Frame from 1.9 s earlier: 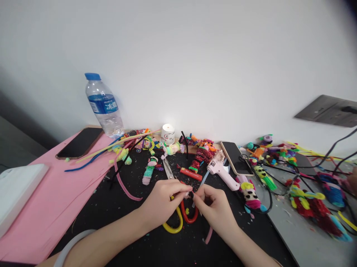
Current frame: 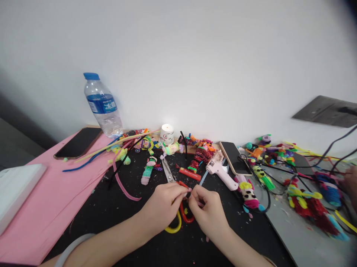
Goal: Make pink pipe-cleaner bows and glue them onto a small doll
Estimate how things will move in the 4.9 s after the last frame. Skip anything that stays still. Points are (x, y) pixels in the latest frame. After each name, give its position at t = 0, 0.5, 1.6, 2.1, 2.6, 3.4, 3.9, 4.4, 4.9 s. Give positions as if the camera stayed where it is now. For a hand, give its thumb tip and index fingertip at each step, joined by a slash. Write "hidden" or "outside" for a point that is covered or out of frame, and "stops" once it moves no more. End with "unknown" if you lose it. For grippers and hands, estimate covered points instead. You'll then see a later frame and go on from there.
pink pipe cleaner: (189, 192) (183, 196) (164, 165) (172, 165) (174, 165) (161, 163) (158, 164) (158, 162) (187, 196)
pale pink hot glue gun: (219, 168) (217, 167) (218, 174) (211, 181) (211, 181) (211, 181) (210, 181) (224, 165) (216, 164)
left hand: (184, 192)/(192, 196) (180, 173)/(182, 171) (177, 173)/(180, 167) (180, 175)/(182, 170) (180, 175)/(182, 171) (179, 175)/(179, 170) (178, 174)/(179, 170) (174, 167)/(174, 163) (177, 175)/(181, 171)
right hand: (191, 196)/(198, 207) (220, 175)/(222, 161) (213, 179)/(209, 177) (205, 190)/(202, 187) (205, 188)/(199, 181) (204, 188)/(198, 182) (204, 189)/(197, 181) (219, 171)/(219, 162) (221, 174)/(217, 166)

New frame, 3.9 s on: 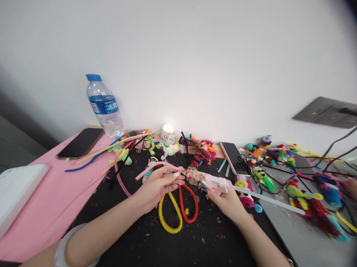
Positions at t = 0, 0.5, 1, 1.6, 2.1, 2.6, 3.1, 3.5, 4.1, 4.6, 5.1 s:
pink pipe cleaner: (160, 164) (159, 163) (188, 197) (180, 172) (181, 180) (185, 182) (185, 184) (188, 180) (188, 179) (200, 211) (197, 207)
pale pink hot glue gun: (210, 182) (224, 166) (216, 165) (219, 168) stops
left hand: (179, 175)/(180, 170) (175, 168)/(175, 164) (178, 175)/(182, 172) (177, 173)/(176, 167) (176, 177)/(183, 173) (185, 180)/(184, 176) (184, 188)/(185, 182) (184, 181)/(186, 172) (179, 183)/(186, 176) (179, 182)/(184, 177) (182, 178)/(183, 183)
right hand: (205, 189)/(198, 182) (220, 172)/(219, 162) (222, 175)/(218, 166) (187, 176)/(188, 187) (187, 186)/(184, 192) (190, 182)/(186, 185) (187, 182)/(187, 187) (190, 179)/(191, 185) (189, 180)/(191, 189) (189, 179)/(192, 188) (189, 181)/(190, 191)

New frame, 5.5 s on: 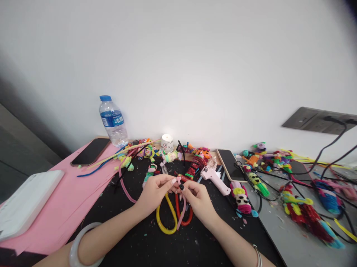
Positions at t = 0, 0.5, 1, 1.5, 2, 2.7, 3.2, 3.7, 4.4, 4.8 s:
pink pipe cleaner: (185, 202) (183, 200) (184, 200) (184, 201) (184, 201) (192, 198) (193, 182) (191, 174) (179, 164) (176, 163)
left hand: (177, 180)/(181, 183) (177, 180)/(182, 182) (178, 180)/(182, 185) (179, 182)/(183, 183) (178, 182)/(182, 185) (179, 184)/(183, 186) (178, 187)/(184, 187) (179, 188)/(183, 193) (177, 178)/(181, 178) (176, 178)/(176, 186)
right hand: (181, 187)/(183, 197) (181, 187)/(180, 197) (181, 187)/(180, 198) (181, 189)/(180, 200) (181, 187)/(180, 199) (183, 187)/(179, 186) (185, 184)/(183, 189) (185, 182)/(186, 189) (214, 170)/(216, 174) (216, 176)/(221, 168)

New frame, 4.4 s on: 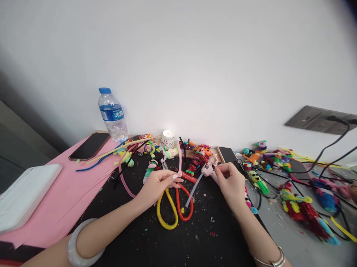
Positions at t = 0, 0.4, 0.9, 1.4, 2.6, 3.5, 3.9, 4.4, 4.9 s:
pink pipe cleaner: (180, 161) (178, 160) (180, 160) (176, 160) (176, 159) (168, 156) (176, 158) (202, 185) (200, 198)
pale pink hot glue gun: (211, 168) (211, 168) (212, 169) (216, 174) (202, 184) (208, 179) (214, 165) (211, 169) (211, 169)
left hand: (178, 174)/(182, 174) (178, 174)/(177, 182) (176, 174)/(181, 176) (174, 174)/(177, 181) (174, 176)/(174, 188) (171, 171)/(171, 180) (171, 172)/(173, 180) (179, 187)/(181, 194) (181, 180)/(180, 190)
right hand: (216, 167)/(217, 171) (217, 173)/(222, 166) (215, 180)/(218, 168) (211, 181)/(209, 180) (201, 191)/(195, 191) (203, 185)/(200, 183) (214, 175)/(218, 165) (193, 192)/(191, 179) (193, 189)/(185, 185)

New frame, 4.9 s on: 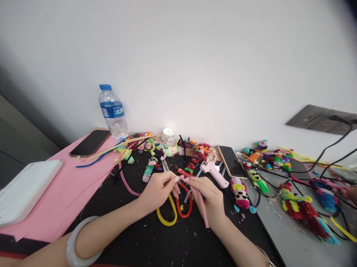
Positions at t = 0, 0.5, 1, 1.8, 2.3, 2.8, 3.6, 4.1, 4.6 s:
pink pipe cleaner: (199, 195) (201, 183) (206, 188) (202, 195) (202, 197) (204, 196) (201, 198) (200, 198) (202, 195)
left hand: (181, 178)/(179, 187) (181, 181)/(183, 189) (180, 180)/(182, 174) (180, 183)/(182, 177) (182, 179)/(182, 173) (183, 180)/(185, 174) (184, 181)/(184, 184) stops
right hand: (192, 186)/(185, 182) (193, 187)/(191, 176) (198, 180)/(191, 179) (194, 186)/(192, 191) (191, 185)/(189, 192) (193, 185)/(190, 192) (191, 188)/(184, 187) (191, 188)/(184, 187) (193, 186)/(187, 188)

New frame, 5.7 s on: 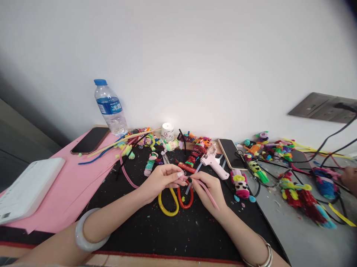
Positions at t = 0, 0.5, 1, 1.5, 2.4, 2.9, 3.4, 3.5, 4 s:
pink pipe cleaner: (203, 186) (202, 186) (204, 185) (199, 192) (197, 196) (205, 188) (205, 185) stops
left hand: (184, 173)/(183, 174) (185, 176)/(185, 177) (185, 176)/(185, 178) (182, 170)/(185, 170) (184, 174)/(184, 168) (181, 167)/(183, 167) (181, 170)/(181, 166) (180, 168)/(181, 166) (183, 174)/(180, 162)
right hand: (192, 179)/(188, 181) (189, 181)/(190, 182) (188, 181)/(190, 186) (194, 180)/(188, 178) (192, 180)/(184, 181) (198, 176)/(194, 177) stops

